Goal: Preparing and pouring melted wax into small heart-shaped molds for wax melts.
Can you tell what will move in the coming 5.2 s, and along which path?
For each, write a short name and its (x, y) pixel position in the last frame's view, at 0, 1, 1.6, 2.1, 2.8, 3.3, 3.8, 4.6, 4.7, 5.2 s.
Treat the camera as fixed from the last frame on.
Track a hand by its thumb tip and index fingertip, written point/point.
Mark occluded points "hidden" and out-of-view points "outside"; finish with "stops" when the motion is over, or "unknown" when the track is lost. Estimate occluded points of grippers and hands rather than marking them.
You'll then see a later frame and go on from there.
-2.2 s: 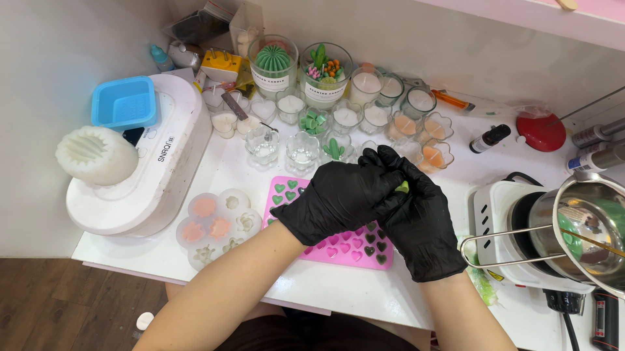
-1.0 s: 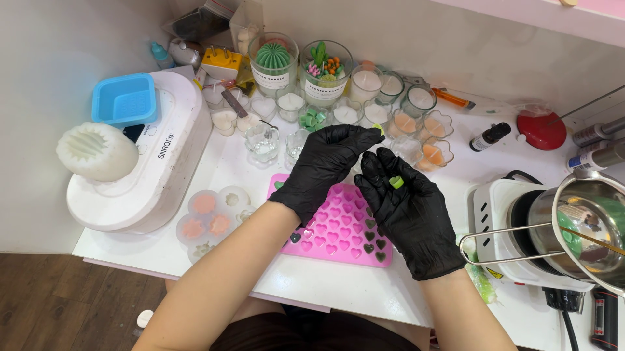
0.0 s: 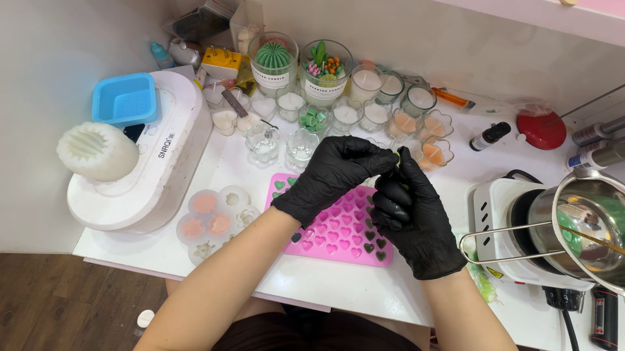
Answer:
light green wax hearts: (395, 156) (392, 154) (388, 154) (389, 157) (392, 154) (392, 151) (386, 150) (387, 179) (387, 181) (386, 185)
left hand: (386, 163)/(388, 158) (387, 162)/(392, 147) (387, 164)/(398, 145) (386, 157)/(401, 151) (379, 155)/(396, 149) (381, 156)/(400, 143) (392, 159)/(402, 148) (381, 155)/(380, 161) (391, 169)/(390, 157) (389, 194)/(389, 176)
right hand: (406, 153)/(403, 189) (409, 155)/(393, 168) (404, 163)/(394, 163) (396, 166)/(392, 179) (404, 160)/(390, 162) (400, 160)/(387, 155) (398, 165)/(394, 173) (406, 161)/(389, 158) (406, 162)/(391, 157) (401, 161)/(376, 152)

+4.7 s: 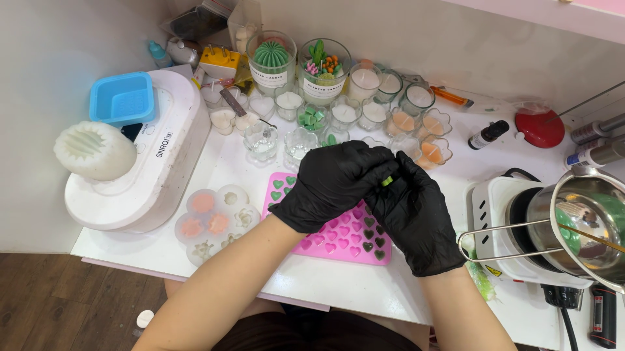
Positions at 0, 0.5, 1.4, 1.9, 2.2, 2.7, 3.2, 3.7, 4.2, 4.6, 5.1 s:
light green wax hearts: (386, 180) (385, 185) (364, 152) (377, 156) (376, 156) (377, 157) (378, 158) (377, 161) (376, 160) (377, 160) (358, 161)
left hand: (389, 168)/(388, 156) (387, 194)/(388, 175) (380, 155)/(374, 145) (378, 167)/(385, 148) (384, 166)/(387, 144) (381, 170)/(392, 143) (384, 168)/(391, 146) (384, 169)/(389, 149) (386, 170)/(387, 148) (387, 169)/(386, 148) (380, 161)/(374, 149)
right hand: (405, 161)/(389, 157) (399, 160)/(375, 151) (397, 165)/(384, 150) (394, 167)/(383, 153) (398, 170)/(388, 154) (398, 172)/(389, 153) (401, 169)/(393, 152) (399, 167)/(391, 151) (405, 166)/(394, 150) (405, 165)/(393, 151) (395, 166)/(390, 150)

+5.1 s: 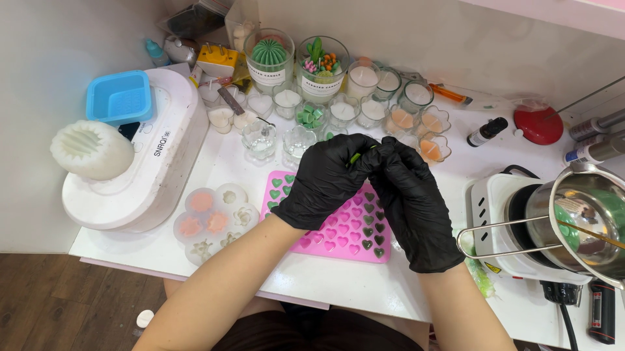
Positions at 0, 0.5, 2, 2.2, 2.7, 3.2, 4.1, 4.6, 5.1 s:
light green wax hearts: (356, 158) (371, 154) (347, 149) (347, 148) (254, 95) (288, 93) (292, 137) (294, 160) (294, 160)
left hand: (379, 157)/(373, 146) (375, 148)/(366, 161) (318, 98)/(383, 113) (315, 97)/(381, 112) (244, 54)/(264, 70) (298, 83)/(305, 80) (314, 97)/(307, 96) (276, 73)/(302, 82) (235, 67)/(317, 60)
right hand: (394, 162)/(389, 147) (384, 165)/(380, 147) (412, 155)/(387, 144) (411, 156)/(387, 145) (399, 158)/(382, 150) (399, 158)/(383, 149) (397, 160)/(382, 151) (394, 160)/(381, 153) (384, 169)/(370, 163)

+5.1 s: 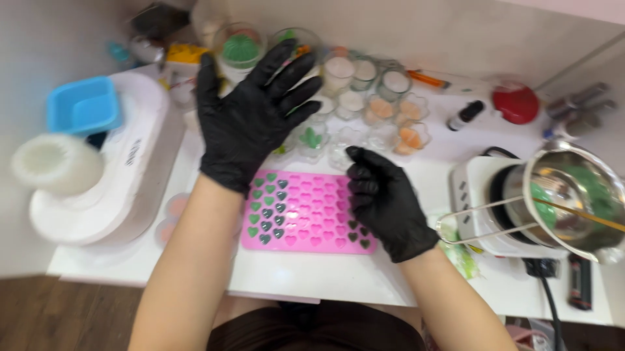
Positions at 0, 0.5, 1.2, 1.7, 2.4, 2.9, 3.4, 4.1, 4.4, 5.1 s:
long gold stirring spoon: (592, 214) (592, 214) outside outside outside outside outside outside outside outside
left hand: (205, 58)/(292, 47) (216, 70)/(291, 67) (228, 92)/(282, 79) (277, 92)/(298, 70) (291, 100)/(299, 80) (281, 100)/(293, 82) (283, 99)/(295, 79) (279, 92)/(298, 75) (284, 90)/(302, 75) (229, 98)/(278, 90)
right hand: (369, 156)/(355, 151) (516, 343)/(499, 337) outside outside outside outside outside outside outside outside

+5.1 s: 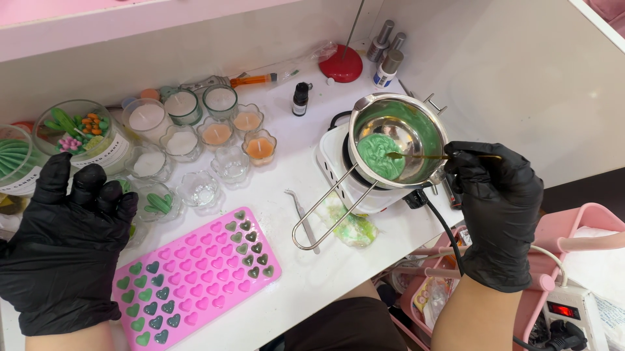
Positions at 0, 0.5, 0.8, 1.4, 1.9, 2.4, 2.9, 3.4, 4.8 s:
long gold stirring spoon: (443, 157) (432, 157) (425, 158) (432, 157) (435, 147) (448, 151) (437, 153) (441, 146) (445, 147)
left hand: outside/(62, 178) outside/(60, 173) outside/(60, 176) outside/(60, 170) outside/(60, 172) outside/(59, 173) outside/(43, 174) outside outside
right hand: (464, 161)/(460, 153) (452, 167)/(461, 158) (449, 169)/(438, 155) (450, 167)/(457, 152) (446, 154)/(456, 147) (471, 153)/(460, 143) (462, 154)/(459, 144) (453, 133)/(440, 131) (506, 116)/(489, 126)

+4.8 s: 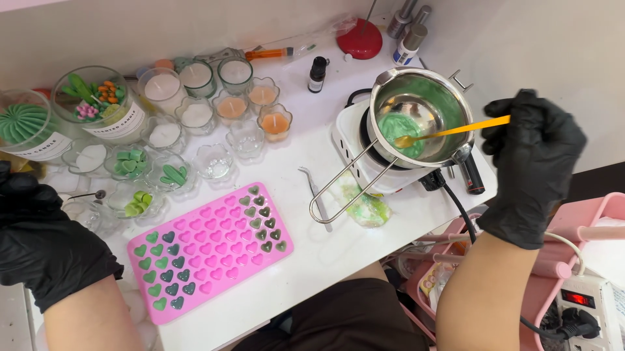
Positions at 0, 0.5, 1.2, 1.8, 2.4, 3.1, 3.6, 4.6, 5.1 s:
long gold stirring spoon: (459, 130) (476, 131) (470, 130) (468, 122) (469, 122) (458, 115) (447, 124) (470, 132) (450, 130)
left hand: outside/(12, 187) outside/(17, 186) outside/(24, 182) outside/(28, 184) outside/(32, 185) (13, 200)/(38, 181) (8, 191)/(41, 178) (13, 188)/(46, 174) (14, 191)/(48, 176)
right hand: (527, 96)/(508, 108) (553, 91)/(522, 107) (543, 91)/(518, 110) (526, 99)/(507, 109) (527, 100)/(512, 105) (496, 107)/(487, 103) (483, 110)/(467, 111) (521, 113)/(507, 115) (543, 155)/(555, 130)

